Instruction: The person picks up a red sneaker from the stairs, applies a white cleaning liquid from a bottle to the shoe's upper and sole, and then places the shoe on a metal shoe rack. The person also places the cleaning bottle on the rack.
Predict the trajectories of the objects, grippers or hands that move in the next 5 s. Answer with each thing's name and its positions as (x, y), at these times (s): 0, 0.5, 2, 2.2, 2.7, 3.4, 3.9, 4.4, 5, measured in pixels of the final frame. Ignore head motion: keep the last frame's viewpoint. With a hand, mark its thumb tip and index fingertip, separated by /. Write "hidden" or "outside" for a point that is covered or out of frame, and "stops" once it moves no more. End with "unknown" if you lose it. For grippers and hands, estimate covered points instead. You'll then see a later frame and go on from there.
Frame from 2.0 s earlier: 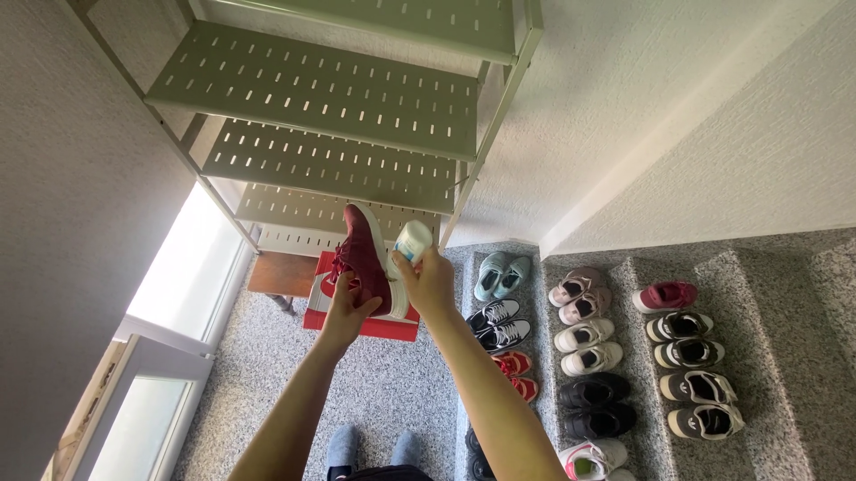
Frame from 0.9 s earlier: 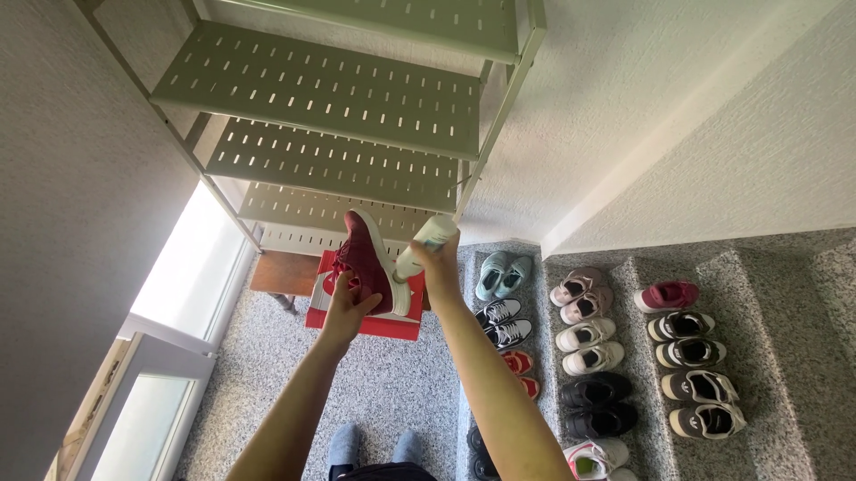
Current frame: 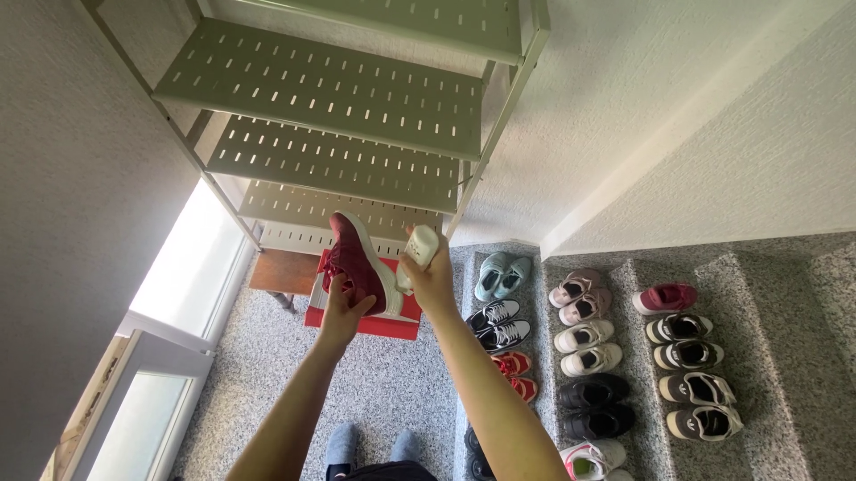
red sneaker with white sole: (358, 265) (353, 262) (355, 257) (356, 260) (345, 256) (386, 272) (372, 264) (365, 286) (358, 278)
white shoe cleaner bottle: (417, 254) (403, 250) (402, 242) (400, 243) (402, 256) (421, 212) (406, 250) (405, 267) (422, 255)
left hand: (372, 300)/(352, 275) (371, 294)/(350, 270) (375, 300)/(354, 269) (373, 305)/(353, 278) (365, 296)/(344, 269) (387, 326)/(381, 293) (383, 304)/(374, 281) (376, 292)/(370, 289) (375, 283)/(362, 285)
right hand: (399, 259)/(413, 234) (385, 257)/(405, 244) (386, 250)/(404, 236) (385, 250)/(403, 236) (383, 266)/(402, 250) (407, 215)/(425, 212) (386, 258)/(408, 243) (387, 275)/(405, 254) (402, 261)/(421, 240)

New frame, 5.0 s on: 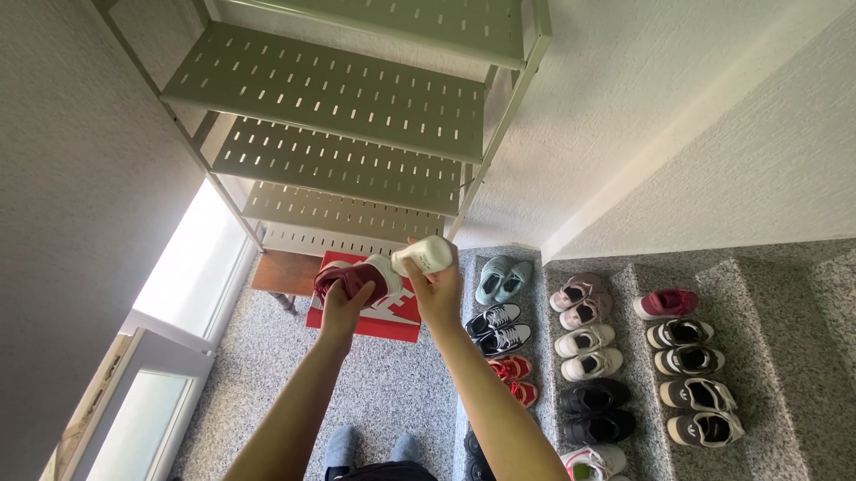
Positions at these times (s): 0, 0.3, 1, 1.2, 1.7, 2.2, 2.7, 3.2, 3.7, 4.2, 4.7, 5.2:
red sneaker with white sole: (358, 279) (356, 277) (362, 279) (362, 281) (366, 281) (364, 281) (371, 280) (369, 280) (369, 277) (343, 259) (323, 268) (352, 304)
white shoe cleaner bottle: (423, 257) (414, 257) (416, 262) (415, 256) (415, 252) (410, 246) (416, 261) (408, 245) (413, 266) stops
left hand: (376, 284)/(363, 286) (378, 280)/(362, 278) (368, 275)/(357, 272) (375, 279)/(362, 274) (385, 277)/(369, 274) (376, 274)/(365, 273) (347, 261)/(346, 263) (346, 262)/(348, 271) (338, 263)/(341, 266) (374, 282)/(351, 258) (352, 267)/(326, 267) (354, 276)/(327, 271)
right hand: (403, 262)/(422, 242) (394, 265)/(407, 245) (395, 270)/(407, 251) (394, 263)/(406, 244) (398, 257)/(410, 241) (392, 254)/(406, 236) (397, 272)/(412, 255) (385, 252)/(401, 234) (393, 274)/(408, 254) stops

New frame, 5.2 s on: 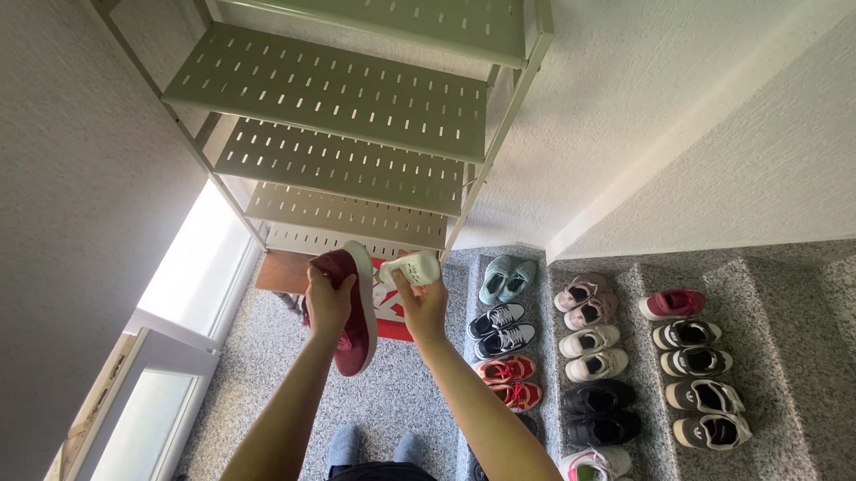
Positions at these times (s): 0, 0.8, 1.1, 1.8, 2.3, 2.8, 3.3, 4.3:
red sneaker with white sole: (352, 307) (360, 313) (362, 318) (366, 316) (358, 315) (371, 330) (371, 325) (376, 325)
white shoe cleaner bottle: (412, 270) (394, 281) (393, 280) (402, 286) (401, 292) (398, 274) (404, 284) (400, 285)
left hand: (354, 278)/(327, 274) (339, 271)/(333, 281) (340, 275)/(333, 284) (344, 275)/(338, 280) (330, 280)/(325, 285) (352, 283)/(345, 285) (350, 285)/(342, 289) (352, 283)/(345, 293)
right hand: (391, 276)/(407, 257) (374, 289)/(389, 285) (372, 290)/(388, 284) (384, 298)/(398, 290) (383, 306)/(397, 296) (380, 288)/(397, 278) (386, 298)/(398, 288) (382, 298)/(395, 282)

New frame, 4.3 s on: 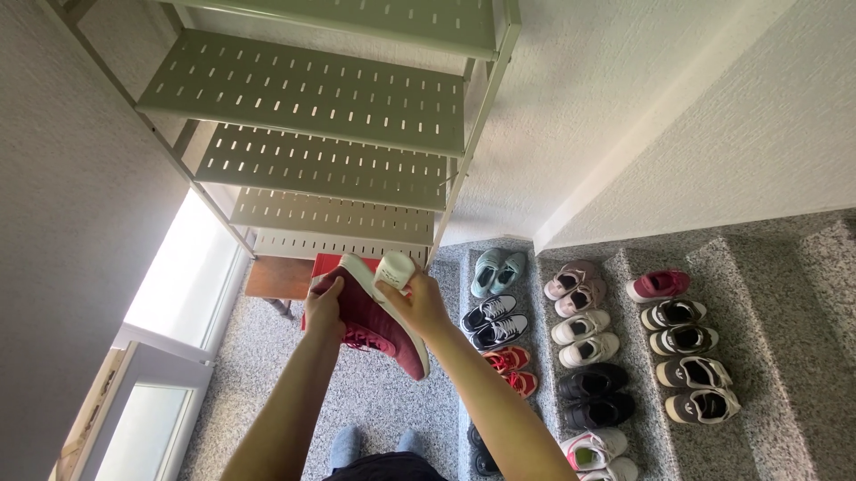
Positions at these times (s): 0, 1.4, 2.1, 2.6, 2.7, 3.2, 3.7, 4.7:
red sneaker with white sole: (370, 317) (345, 292) (337, 289) (350, 297) (341, 295) (353, 304) (357, 311) (373, 298)
white shoe cleaner bottle: (392, 274) (394, 267) (409, 279) (392, 267) (394, 268) (368, 265) (370, 266) (396, 246)
left hand: (344, 276)/(338, 287) (300, 268)/(296, 264) (280, 275)/(276, 276) (308, 271)/(301, 272) (296, 273)/(288, 272) (325, 276)/(318, 277) (333, 281)/(328, 289) (341, 270)/(346, 273)
right hand: (374, 288)/(387, 272) (375, 283)/(388, 265) (393, 293)/(401, 273) (376, 277)/(389, 266) (375, 282)/(387, 273) (353, 273)/(366, 259) (353, 275)/(367, 265) (378, 252)/(394, 247)

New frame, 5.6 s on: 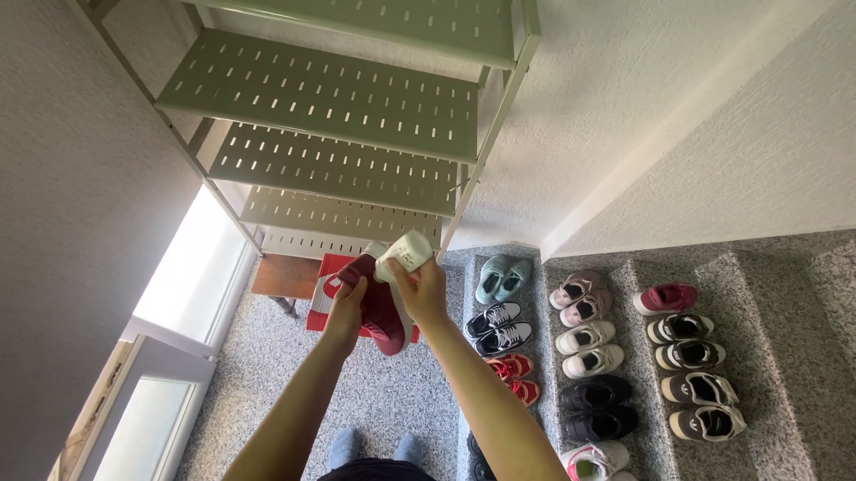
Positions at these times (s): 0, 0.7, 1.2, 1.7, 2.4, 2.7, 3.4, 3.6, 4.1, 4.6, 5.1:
red sneaker with white sole: (381, 305) (379, 302) (387, 311) (391, 312) (389, 315) (399, 313) (404, 314) (402, 314) (396, 315) stops
white shoe cleaner bottle: (404, 255) (407, 247) (415, 251) (417, 250) (411, 264) (427, 251) (433, 250) (432, 251) (423, 276) (421, 264) (420, 258)
left hand: (368, 277)/(369, 271) (364, 281)/(366, 275) (396, 304)/(390, 290) (401, 308)/(397, 298) (395, 303)/(394, 294) (403, 314)/(401, 301) (405, 318)/(409, 303) (402, 312)/(406, 298) (381, 286)/(388, 277) (405, 315)/(403, 293) (405, 318)/(407, 303)
right hand: (387, 264)/(401, 260) (392, 254)/(413, 231) (457, 221)/(403, 243) (453, 218)/(406, 245) (438, 230)/(399, 261) (460, 220)/(418, 245) (469, 216)/(427, 244) (469, 218)/(425, 246) (455, 244)/(412, 277) (461, 233)/(414, 262) (456, 225)/(411, 253)

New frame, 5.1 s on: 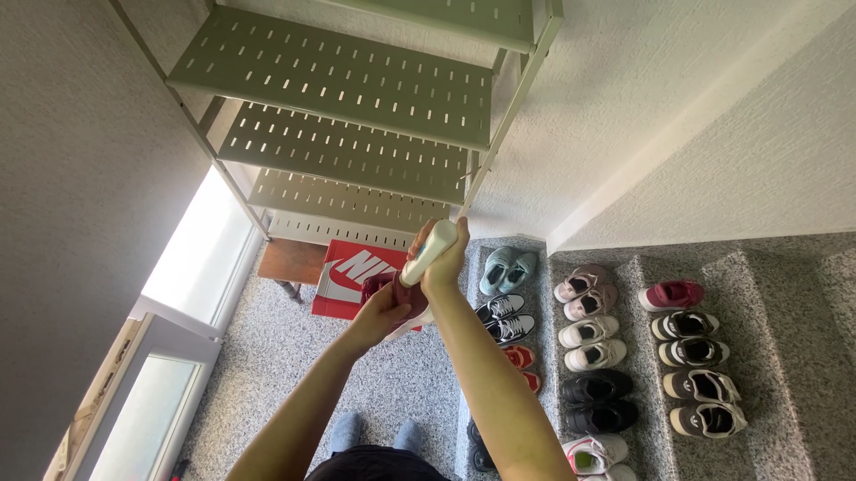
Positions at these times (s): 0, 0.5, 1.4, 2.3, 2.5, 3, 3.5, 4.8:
red sneaker with white sole: (401, 301) (404, 301) (384, 302) (394, 305) (394, 306) (402, 304) (395, 304) (346, 260)
white shoe cleaner bottle: (429, 250) (432, 243) (425, 259) (434, 292) (434, 293) (438, 284) (431, 293) (395, 261)
left hand: (412, 310)/(414, 295) (414, 313)/(415, 300) (360, 257)/(361, 257) (374, 276)/(374, 270) (364, 285)/(375, 289) (362, 280)/(369, 280) (392, 287)/(389, 299) (360, 265)/(359, 266)
right hand: (467, 218)/(421, 244) (467, 213)/(423, 237) (390, 253)/(413, 243) (405, 272)/(409, 260) (408, 274)/(411, 263) (417, 262)/(413, 266) (406, 264)/(406, 267) (377, 269)/(394, 259)

